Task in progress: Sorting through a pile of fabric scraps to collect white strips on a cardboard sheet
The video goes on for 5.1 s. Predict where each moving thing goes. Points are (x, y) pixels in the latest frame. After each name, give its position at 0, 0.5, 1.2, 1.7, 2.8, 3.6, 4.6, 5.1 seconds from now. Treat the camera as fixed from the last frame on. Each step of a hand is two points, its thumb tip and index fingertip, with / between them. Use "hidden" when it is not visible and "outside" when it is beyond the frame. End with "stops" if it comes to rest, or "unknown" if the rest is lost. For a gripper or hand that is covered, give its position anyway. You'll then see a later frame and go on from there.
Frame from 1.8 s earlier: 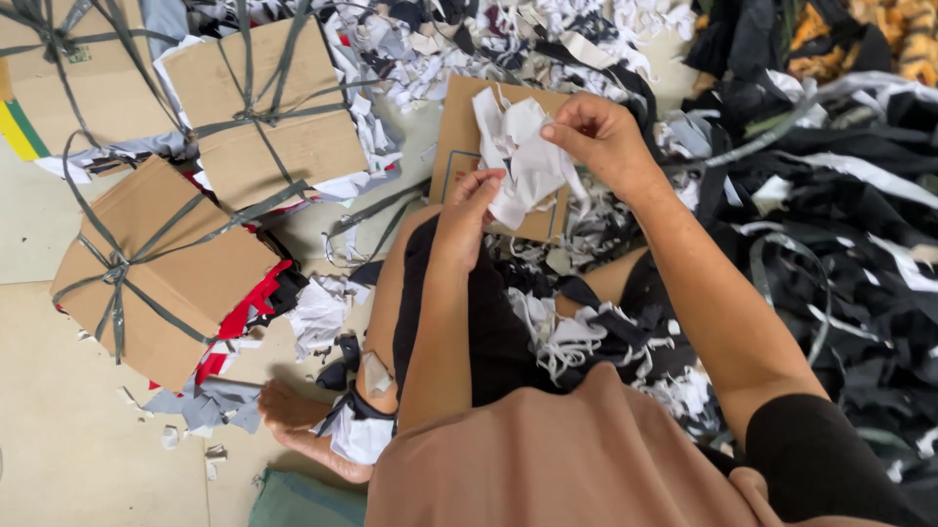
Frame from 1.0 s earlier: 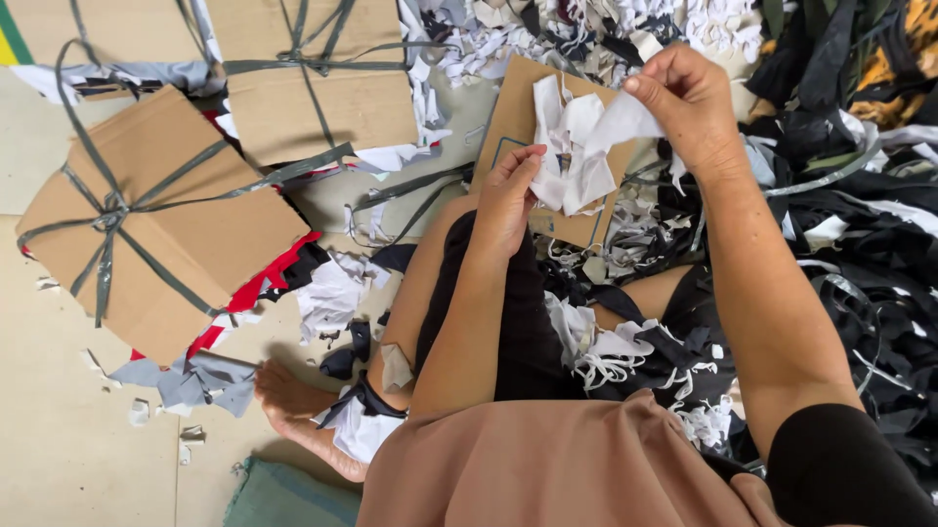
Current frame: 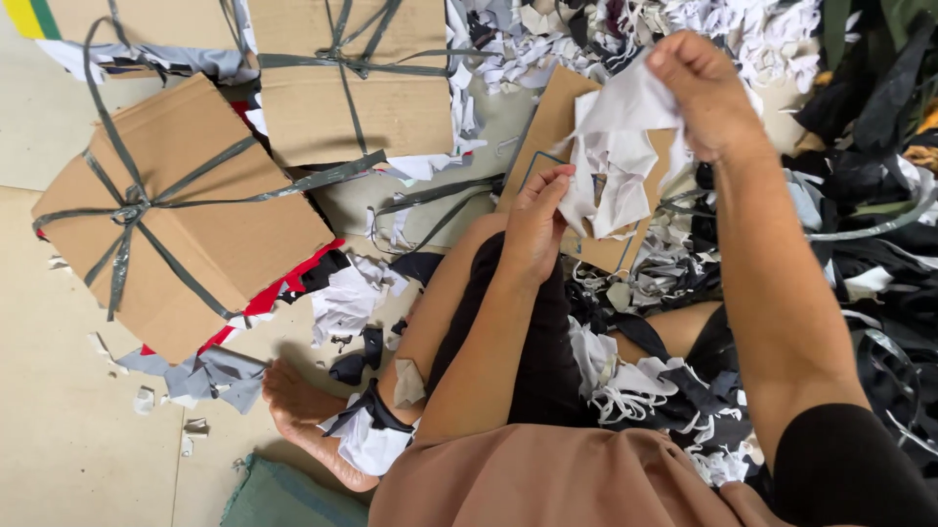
wide white fabric scrap: (623, 102) (599, 132) (634, 185) (604, 143) (605, 157) stops
white fabric strip: hidden hidden hidden hidden (784, 260) (777, 213) (706, 392) (762, 415)
left hand: (565, 180)/(570, 171) (591, 191)/(597, 178) (562, 195)/(568, 172) (516, 179)/(511, 158) (569, 193)/(578, 171) (584, 234)/(594, 221) (676, 359)/(677, 328) (678, 378)/(675, 356)
right hand: (649, 55)/(652, 64) (597, 154)/(570, 174) (682, 186)/(674, 190) (575, 207)/(583, 200) (602, 224)/(603, 217) (768, 261)/(758, 257) (713, 395)/(705, 391) (781, 399)/(761, 385)

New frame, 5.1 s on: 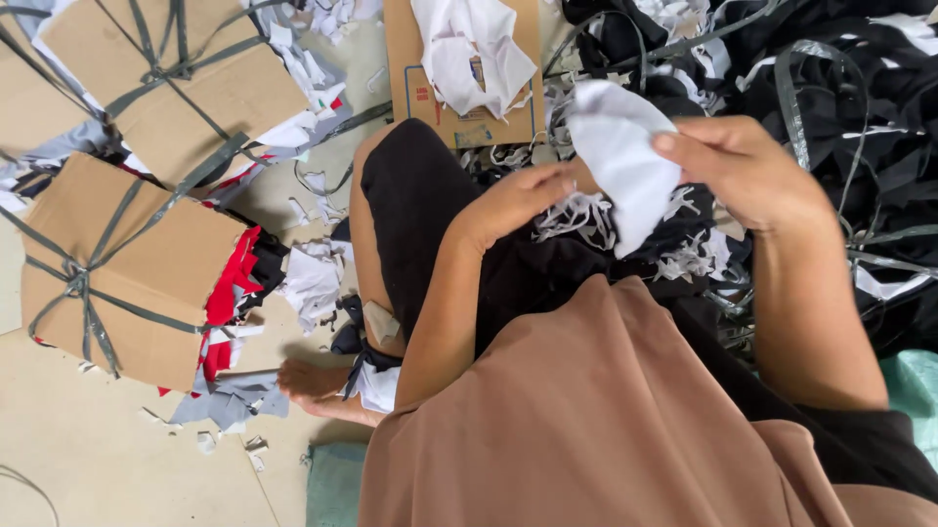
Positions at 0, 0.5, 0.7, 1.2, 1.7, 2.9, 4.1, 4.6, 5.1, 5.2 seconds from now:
white fabric strip: (623, 158) (581, 145) (562, 209) (585, 123) (516, 172) (510, 153) (501, 142) stops
left hand: (576, 182)/(580, 170) (523, 142)/(528, 130) (540, 148)/(551, 142) (551, 192)/(551, 164) (506, 157)/(498, 115) (530, 161)/(514, 124) (509, 152)/(506, 137) stops
right hand: (653, 141)/(638, 141) (580, 141)/(586, 81) (553, 190)/(531, 123) (611, 127)/(624, 27) (539, 214)/(520, 133) (519, 157)/(519, 150) (517, 146)/(513, 144) stops

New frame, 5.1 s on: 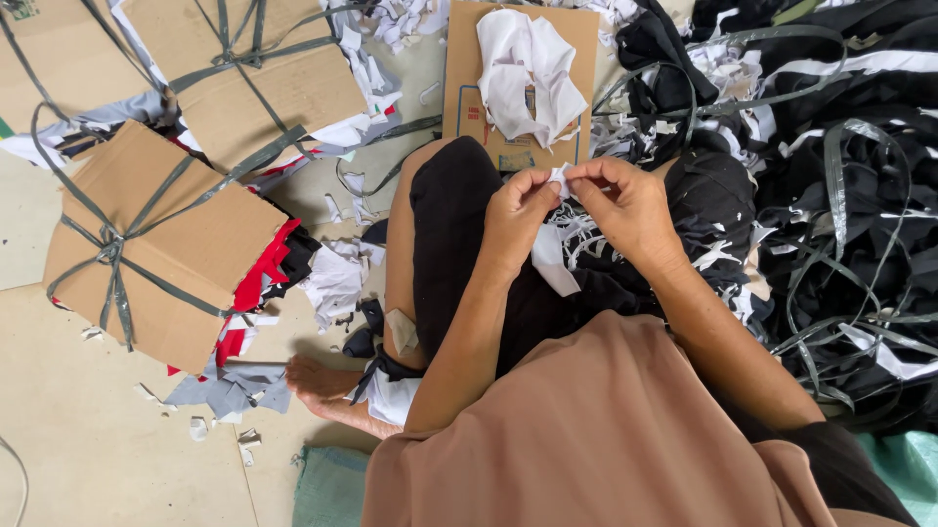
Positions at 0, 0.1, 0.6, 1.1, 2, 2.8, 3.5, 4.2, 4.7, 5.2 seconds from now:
white fabric strip: hidden hidden hidden hidden (585, 152) (522, 9) (507, 144) (535, 108) (464, 111) (505, 145)
white fabric strip: (560, 180) (562, 179) (557, 177) (558, 176) (539, 165) (435, 131) (478, 125) (489, 114) (431, 156) (441, 150)
left hand: (558, 183)/(558, 177) (558, 183)/(558, 177) (554, 186)/(556, 177) (555, 186)/(555, 174) (531, 168)/(533, 161) (412, 151)/(407, 148) (450, 144)/(452, 142) (463, 134)/(456, 131) (412, 173)/(402, 175) (424, 164)/(423, 161)
right hand: (576, 179)/(568, 172) (579, 181)/(568, 175) (569, 179)/(567, 176) (568, 177)/(567, 175) (620, 134)/(635, 121) (535, 31)/(532, 21) (565, 150)/(560, 142) (546, 89)/(527, 92) (504, 107)/(494, 114) (560, 154)/(568, 161)

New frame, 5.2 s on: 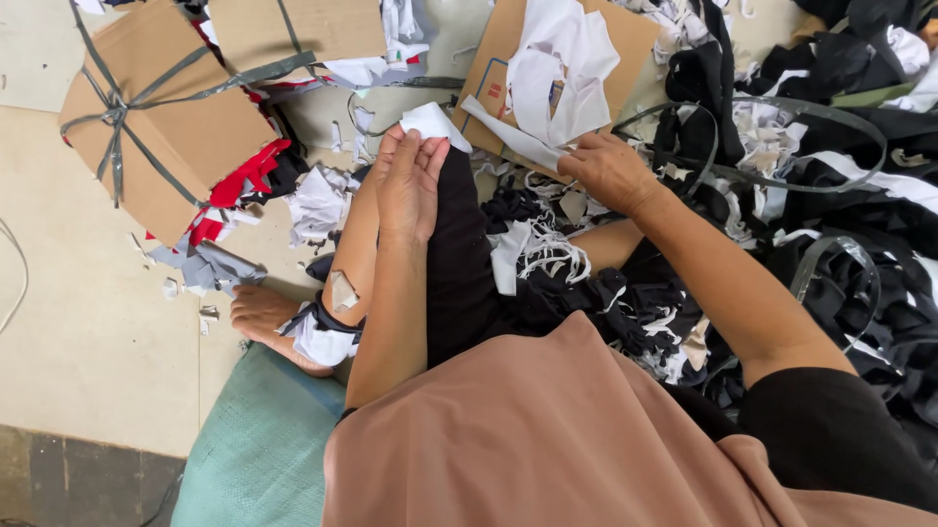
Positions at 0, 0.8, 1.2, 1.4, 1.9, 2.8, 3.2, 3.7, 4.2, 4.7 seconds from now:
white fabric strip: (513, 135) (484, 117) (517, 149) (502, 133) (505, 135) stops
white fabric strip: (434, 124) (442, 126) (445, 124) (459, 126) (549, 174) (437, 220) (439, 222) (434, 213) (399, 217) (426, 234)
left hand: (412, 133)/(413, 130) (419, 129)/(420, 125) (419, 125)/(420, 121) (436, 126)/(440, 122) (491, 134)/(498, 130) (381, 214)/(379, 207) (399, 209)/(400, 203) (378, 207)/(379, 188) (353, 222)/(361, 208) (356, 232)/(371, 227)
right hand: (564, 162)/(569, 172) (481, 124)/(490, 115) (475, 109)/(479, 101) (472, 87)/(465, 80) (571, 179)/(563, 190) (426, 207)/(425, 199) (419, 193)/(424, 193) (420, 190)/(421, 189) (376, 211)/(376, 207) (377, 199)/(366, 185)

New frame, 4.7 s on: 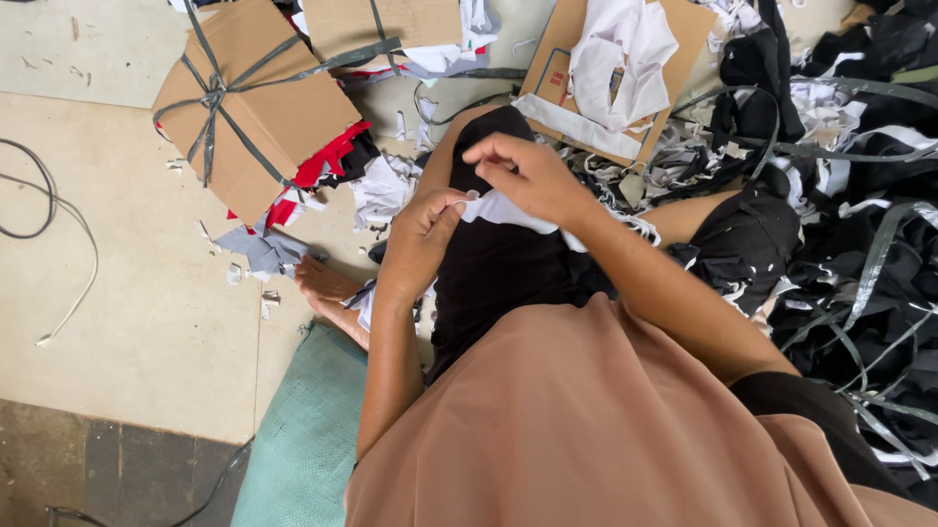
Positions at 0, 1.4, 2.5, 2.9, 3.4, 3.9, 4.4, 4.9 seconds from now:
white fabric strip: hidden (499, 187) (585, 104) stops
white fabric strip: (506, 211) (470, 223) (477, 226) (477, 226) (601, 137) (593, 203) (620, 201) (642, 179)
left hand: (462, 198)/(474, 194) (483, 158)/(508, 161) (521, 93)/(526, 79) (458, 118)/(470, 104) (487, 169)/(502, 150) (594, 192)/(606, 187) (626, 192)/(633, 189) (632, 184)/(637, 181)
right hand: (479, 168)/(467, 157) (508, 188)/(490, 182) (639, 132)/(643, 121) (526, 171)/(520, 169) (651, 119)/(658, 119) (606, 190)/(603, 182) (639, 188)/(641, 184) (673, 178)/(670, 180)

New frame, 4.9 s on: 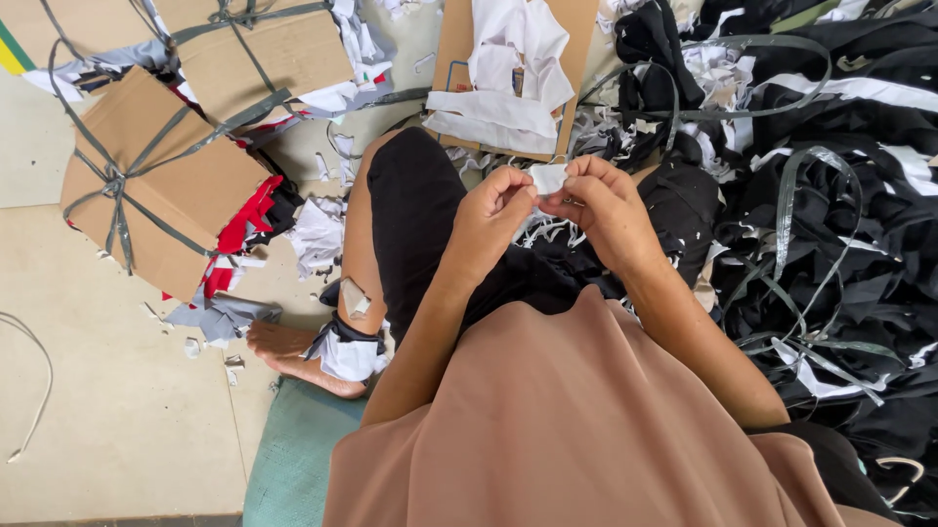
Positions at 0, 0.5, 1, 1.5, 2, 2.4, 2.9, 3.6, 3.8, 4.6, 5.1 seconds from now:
white fabric strip: hidden (579, 163) (489, 103) (503, 114) (494, 79) (493, 91) (497, 83) stops
white fabric strip: (547, 180) (535, 183) (526, 173) (552, 207) (578, 170) (577, 176) (555, 130) (584, 154) (585, 171) (569, 163) (580, 165)
left hand: (530, 191)/(535, 188) (494, 162)/(507, 162) (467, 128)/(483, 120) (425, 103)/(437, 97) (422, 77)/(426, 78) (419, 92)/(423, 96) (524, 115)/(532, 100) (578, 168)/(585, 146) (585, 172)/(593, 146) (571, 178)/(582, 135) (569, 180)/(581, 124)
right hand: (566, 179)/(564, 181) (639, 148)/(643, 158) (559, 109)/(495, 147) (571, 149)/(565, 145) (552, 85)/(560, 86) (545, 98)/(552, 89) (577, 83)/(566, 38) (577, 156)/(595, 93) (595, 171)/(608, 108) (578, 172)/(582, 168) (587, 158)/(587, 155)

